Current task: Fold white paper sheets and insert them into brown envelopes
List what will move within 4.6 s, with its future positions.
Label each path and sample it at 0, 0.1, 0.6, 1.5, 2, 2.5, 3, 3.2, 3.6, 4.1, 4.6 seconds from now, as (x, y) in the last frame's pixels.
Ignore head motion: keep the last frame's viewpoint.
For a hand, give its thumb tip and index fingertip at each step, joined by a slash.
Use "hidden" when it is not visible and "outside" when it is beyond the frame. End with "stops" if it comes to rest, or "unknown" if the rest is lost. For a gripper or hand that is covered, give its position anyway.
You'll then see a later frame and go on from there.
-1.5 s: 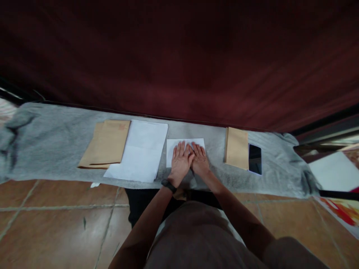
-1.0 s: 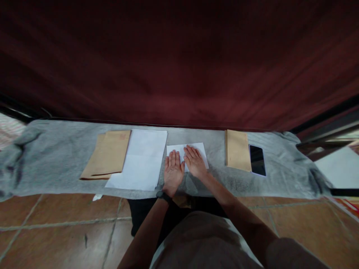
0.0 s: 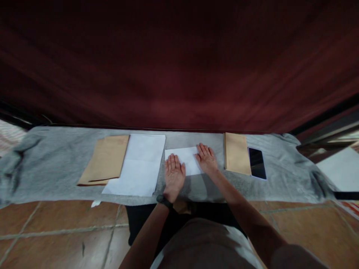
folded white paper sheet: (185, 161) (185, 161) (185, 161) (185, 161) (185, 161) (185, 161) (185, 161) (185, 161) (185, 162) (179, 145) (194, 170)
left hand: (183, 165)/(178, 154) (192, 161)/(187, 151) (184, 158)/(177, 148) (181, 172)/(179, 160) (183, 171)/(177, 160) (184, 168)/(178, 158) (174, 164)/(169, 155) (171, 167)/(166, 159) (171, 166)/(170, 166) (168, 160)/(171, 158) (201, 188)/(205, 186)
right hand: (196, 155)/(198, 146) (197, 155)/(198, 146) (197, 156)/(198, 146) (179, 163)/(179, 154) (195, 161)/(195, 151) (198, 161)/(200, 151) unknown

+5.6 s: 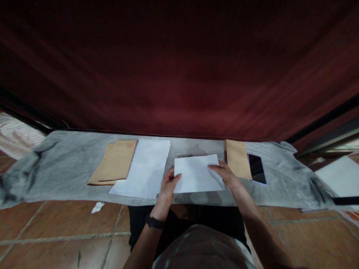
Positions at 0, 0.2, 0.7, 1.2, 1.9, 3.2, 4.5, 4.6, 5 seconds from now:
folded white paper sheet: (198, 173) (194, 174) stops
left hand: (182, 174)/(178, 169) (177, 174)/(174, 164) (180, 176)/(178, 167) (191, 174)/(188, 164) (181, 177)/(178, 165) (188, 173)/(183, 163) (195, 179)/(194, 169) (195, 175)/(194, 166) (195, 171)/(193, 162)
right hand: (209, 166)/(208, 164) (211, 166)/(210, 161) (194, 178)/(194, 168) (196, 178)/(194, 168) (186, 175)/(187, 165) (203, 175)/(204, 164) (193, 197)/(191, 187) stops

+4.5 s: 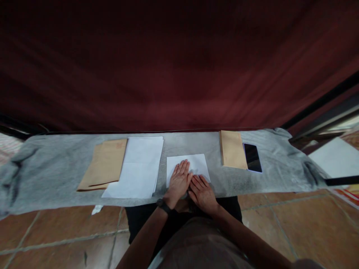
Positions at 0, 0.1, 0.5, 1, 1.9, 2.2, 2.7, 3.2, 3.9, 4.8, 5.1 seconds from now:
left hand: (191, 174)/(190, 164) (191, 170)/(189, 160) (191, 166)/(188, 157) (189, 191)/(188, 177) (188, 190)/(188, 177) (188, 188)/(185, 175) (192, 167)/(185, 157) (179, 170)/(170, 160) (180, 169)/(173, 159) (180, 170)/(172, 161) (175, 170)/(170, 160)
right hand: (189, 192)/(187, 183) (189, 192)/(187, 182) (189, 192)/(187, 181) (191, 192)/(186, 182) (187, 170)/(187, 160) (194, 167)/(194, 157) (195, 168)/(194, 157) (194, 167)/(194, 157) (192, 170)/(192, 161) (205, 168)/(204, 166) (204, 161)/(204, 163)

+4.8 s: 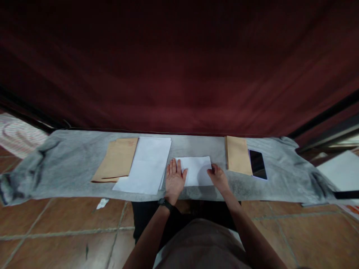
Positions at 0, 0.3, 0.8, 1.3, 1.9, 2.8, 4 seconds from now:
folded white paper sheet: (194, 171) (194, 164) (197, 162) (196, 168) stops
left hand: (186, 170)/(179, 161) (181, 170)/(177, 160) (173, 171)/(173, 161) (210, 174)/(212, 168) (195, 155)/(195, 148) (194, 189)/(197, 178) (194, 189)/(196, 177)
right hand: (209, 171)/(209, 168) (209, 163)/(209, 165) (203, 178)/(196, 174) (201, 190)/(195, 185) (201, 190)/(194, 182) (200, 184)/(200, 171) (202, 159)/(203, 151)

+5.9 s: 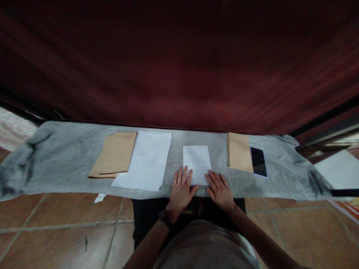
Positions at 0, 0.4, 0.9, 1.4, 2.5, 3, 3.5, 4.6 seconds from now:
left hand: (196, 186)/(192, 170) (196, 185)/(193, 171) (196, 186)/(192, 171) (195, 185)/(192, 171) (197, 185)/(192, 170) (198, 182)/(194, 170) (208, 165)/(207, 155) (198, 187)/(195, 172)
right hand: (208, 189)/(206, 175) (208, 188)/(205, 176) (208, 188)/(206, 176) (207, 188)/(206, 175) (208, 187)/(206, 176) (209, 187)/(206, 176) (208, 187)/(206, 176) (209, 164)/(206, 165)

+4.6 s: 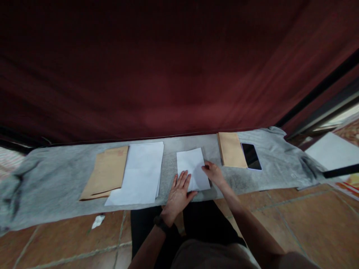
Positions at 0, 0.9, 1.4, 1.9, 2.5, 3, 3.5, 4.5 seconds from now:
folded white paper sheet: (192, 170) (185, 172) stops
left hand: (195, 192)/(191, 176) (180, 168)/(178, 166) (188, 170)/(186, 160) (182, 174)/(178, 163) (191, 184)/(187, 172) (195, 193)/(195, 181) (196, 201)/(201, 189) (184, 201)/(179, 184)
right hand: (204, 166)/(201, 168) (192, 176)/(187, 171) (191, 182)/(188, 172) (191, 177)/(188, 169) (183, 163)/(179, 157) (176, 173)/(171, 170) (177, 171)/(171, 166) (202, 191)/(200, 177)

